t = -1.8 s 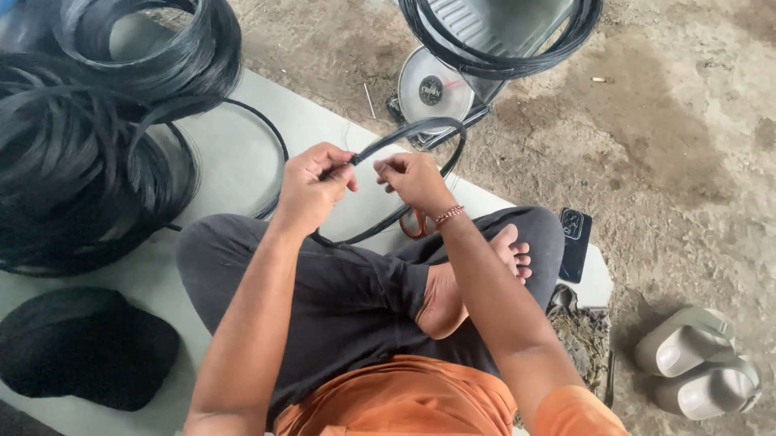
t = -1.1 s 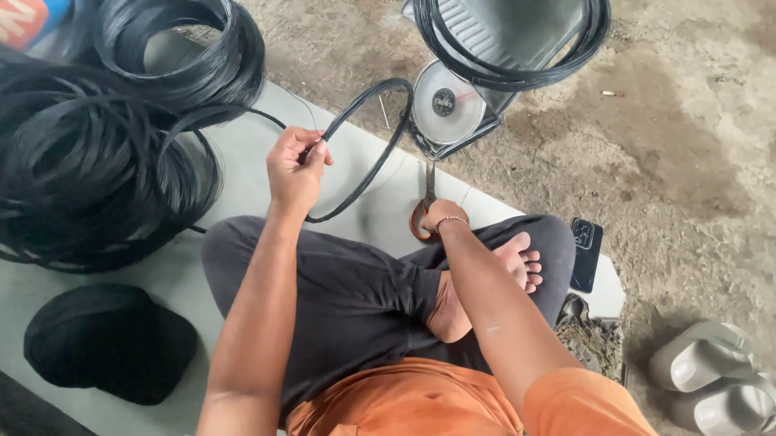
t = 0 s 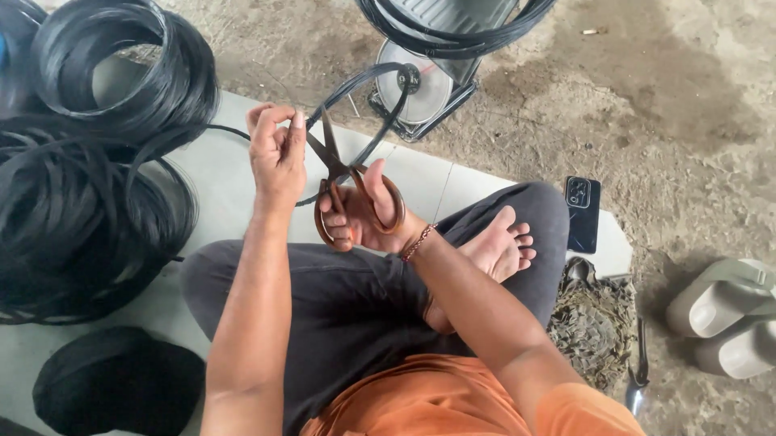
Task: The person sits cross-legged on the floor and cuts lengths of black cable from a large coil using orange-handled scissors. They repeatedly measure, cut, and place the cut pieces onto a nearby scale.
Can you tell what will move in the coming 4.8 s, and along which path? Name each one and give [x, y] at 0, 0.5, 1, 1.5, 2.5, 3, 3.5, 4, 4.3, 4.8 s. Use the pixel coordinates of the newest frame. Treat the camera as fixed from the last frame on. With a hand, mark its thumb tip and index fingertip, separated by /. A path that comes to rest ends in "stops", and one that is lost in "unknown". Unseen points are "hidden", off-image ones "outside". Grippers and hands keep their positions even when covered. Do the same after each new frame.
orange-handled scissors: [346, 188] [344, 167] [359, 190] [387, 218] stops
small black wire coil: [352, 133] [362, 126] [354, 134] [349, 141] [340, 172] [340, 170] [324, 118] [331, 123] [326, 130] [333, 165]
left hand: [293, 120]/[295, 120] [313, 125]/[314, 125] [275, 115]/[281, 116] [274, 116]/[286, 123] [290, 118]/[288, 129] [287, 119]/[287, 128] [175, 102]/[180, 115] [230, 167]/[238, 169] [200, 163]/[207, 167] [294, 120]/[292, 135]
right hand: [381, 158]/[317, 208] [382, 136]/[321, 192] [347, 222]/[364, 217] [339, 164]/[340, 142] [309, 158]/[309, 149] [305, 162]/[308, 158] [436, 162]/[429, 120] [439, 101]/[410, 111] [388, 103]/[388, 127] [342, 142]/[363, 138]

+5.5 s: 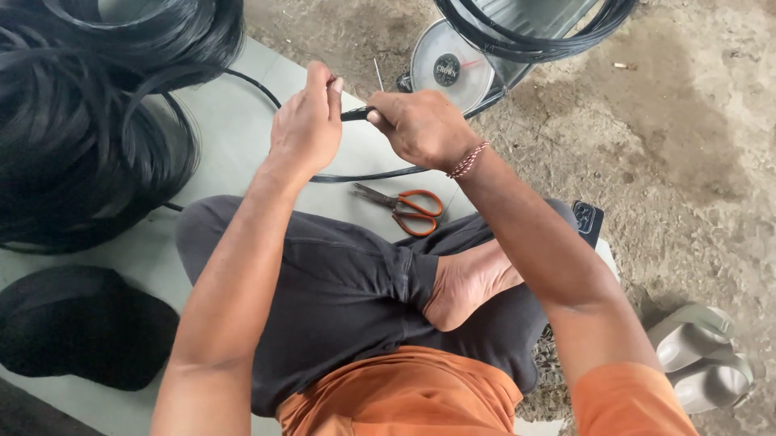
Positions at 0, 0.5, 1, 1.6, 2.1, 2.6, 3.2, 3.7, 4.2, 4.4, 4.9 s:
small black wire coil: [382, 143] [381, 148] [376, 150] [384, 144] [384, 146] [382, 151] [367, 137] [345, 116] [377, 120] [383, 124] [386, 120]
left hand: [337, 82]/[327, 93] [345, 89]/[339, 104] [338, 90]/[332, 103] [358, 75]/[350, 87] [390, 91]/[391, 69] [390, 106]/[387, 103] [353, 74]/[354, 88] [298, 57]/[291, 88] [348, 69]/[358, 101] [350, 85]/[358, 109] [353, 64]/[358, 103]
right hand: [371, 113]/[383, 122] [366, 115]/[388, 122] [351, 118]/[380, 125] [385, 105]/[381, 118] [387, 38]/[376, 42] [403, 74]/[378, 51] unknown

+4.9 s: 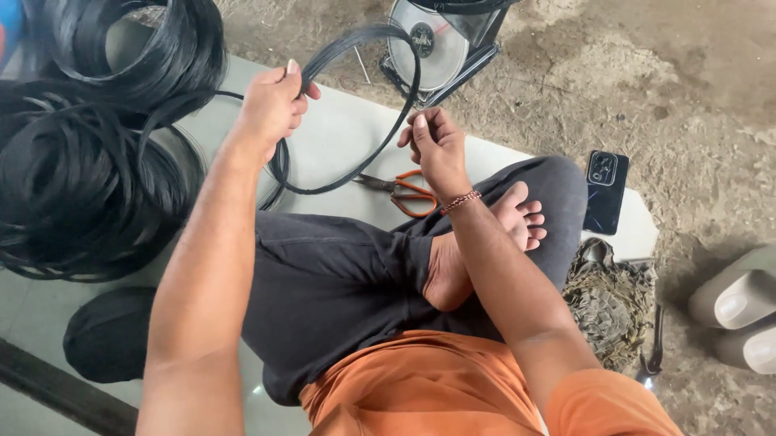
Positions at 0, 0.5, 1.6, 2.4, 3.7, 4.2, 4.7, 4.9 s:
small black wire coil: [344, 109] [356, 121] [382, 122] [393, 107] [403, 109] [353, 121] [360, 125] [359, 106]
left hand: [297, 61]/[312, 99] [314, 89]/[320, 119] [358, 104]/[361, 131] [369, 123]/[373, 129] [355, 120]/[356, 154] [317, 116]/[330, 121] [327, 115]/[330, 128] [313, 110]/[323, 127]
right hand: [420, 115]/[414, 125] [399, 124]/[395, 133] [371, 112]/[373, 124] [360, 80]/[373, 66] [362, 86]/[361, 88] [335, 136]/[343, 139] [312, 84]/[314, 98] [340, 111]/[334, 122]

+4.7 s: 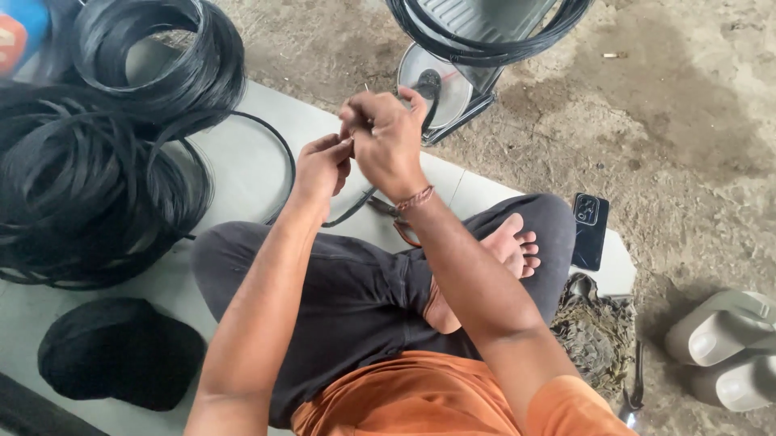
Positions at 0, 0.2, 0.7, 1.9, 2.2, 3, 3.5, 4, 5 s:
small black wire coil: [378, 151] [382, 134] [381, 147] [346, 139] [355, 143] [375, 135] [368, 139] [362, 141] [374, 155]
left hand: [349, 141]/[351, 152] [339, 135]/[347, 150] [341, 143]/[347, 147] [310, 127]/[316, 120] [329, 124]/[322, 131] [335, 145]/[335, 150] [341, 145]/[348, 132] [334, 136]/[340, 131] [331, 137]/[335, 129]
right hand: [344, 112]/[346, 124] [368, 137]/[361, 146] [348, 104]/[334, 111] [404, 233]/[408, 229] [394, 222]/[400, 222] [337, 137]/[343, 135] [350, 145]/[354, 161] [348, 119]/[334, 123] [367, 126]/[357, 141]

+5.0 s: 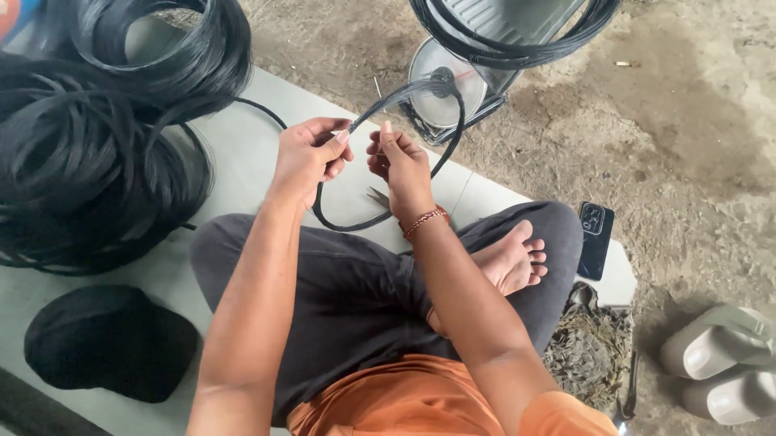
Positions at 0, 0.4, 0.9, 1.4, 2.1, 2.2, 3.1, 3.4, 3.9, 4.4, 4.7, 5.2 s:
small black wire coil: [389, 154] [388, 151] [377, 153] [359, 121] outside outside outside hidden hidden hidden hidden hidden
small black wire coil: [230, 163] [230, 163] [230, 163] [230, 163] [230, 163] [230, 163] [230, 163] [224, 166] [238, 155] [299, 147] [313, 144] [341, 150]
left hand: [346, 133]/[351, 125] [343, 130]/[345, 123] [316, 135]/[324, 127] [265, 132]/[278, 124] outside outside [351, 151]/[350, 140] [302, 175]/[296, 169] [309, 170]/[304, 156] [257, 165]/[259, 172] [273, 166]/[275, 174] [298, 186]/[295, 189]
right hand: [384, 123]/[371, 138] [393, 126]/[379, 137] [386, 133]/[374, 144] [401, 152]/[430, 140] [583, 28]/[565, 31] [616, 10]/[591, 25] [409, 174]/[416, 175] [400, 205]/[405, 202] [404, 199]/[409, 198] [404, 178]/[408, 176] [404, 186]/[411, 176] [401, 155]/[403, 153]

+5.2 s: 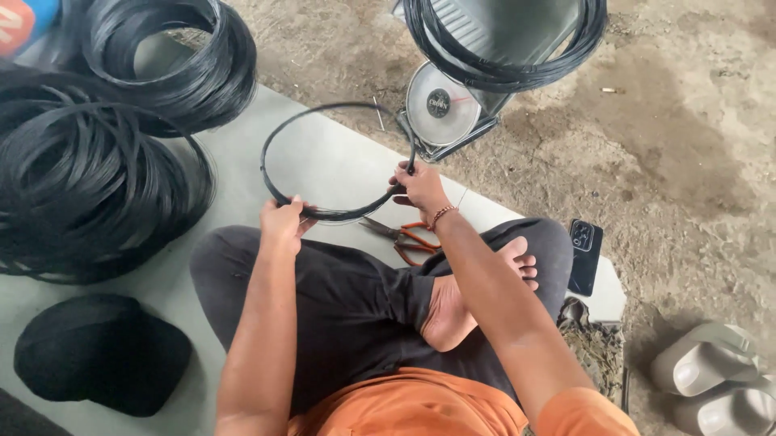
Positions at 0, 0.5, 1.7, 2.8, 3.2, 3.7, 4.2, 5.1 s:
small black wire coil: [338, 161] outside hidden hidden hidden hidden hidden hidden
small black wire coil: [133, 173] hidden [59, 176] [188, 97] [334, 153] [346, 168] [341, 176] [500, 7]
left hand: [295, 196]/[292, 198] [387, 42]/[391, 61] [134, 207]/[99, 200] [274, 178]/[267, 158] [362, 196]/[345, 187] [365, 226]/[360, 225] [370, 238]/[371, 223] [430, 75]/[459, 41]
right hand: [396, 168]/[398, 166] [557, 37]/[552, 43] [333, 188]/[334, 158] [237, 53]/[230, 78] [362, 188]/[363, 189] [382, 226]/[380, 207] [390, 172]/[397, 164] [495, 95]/[546, 72]

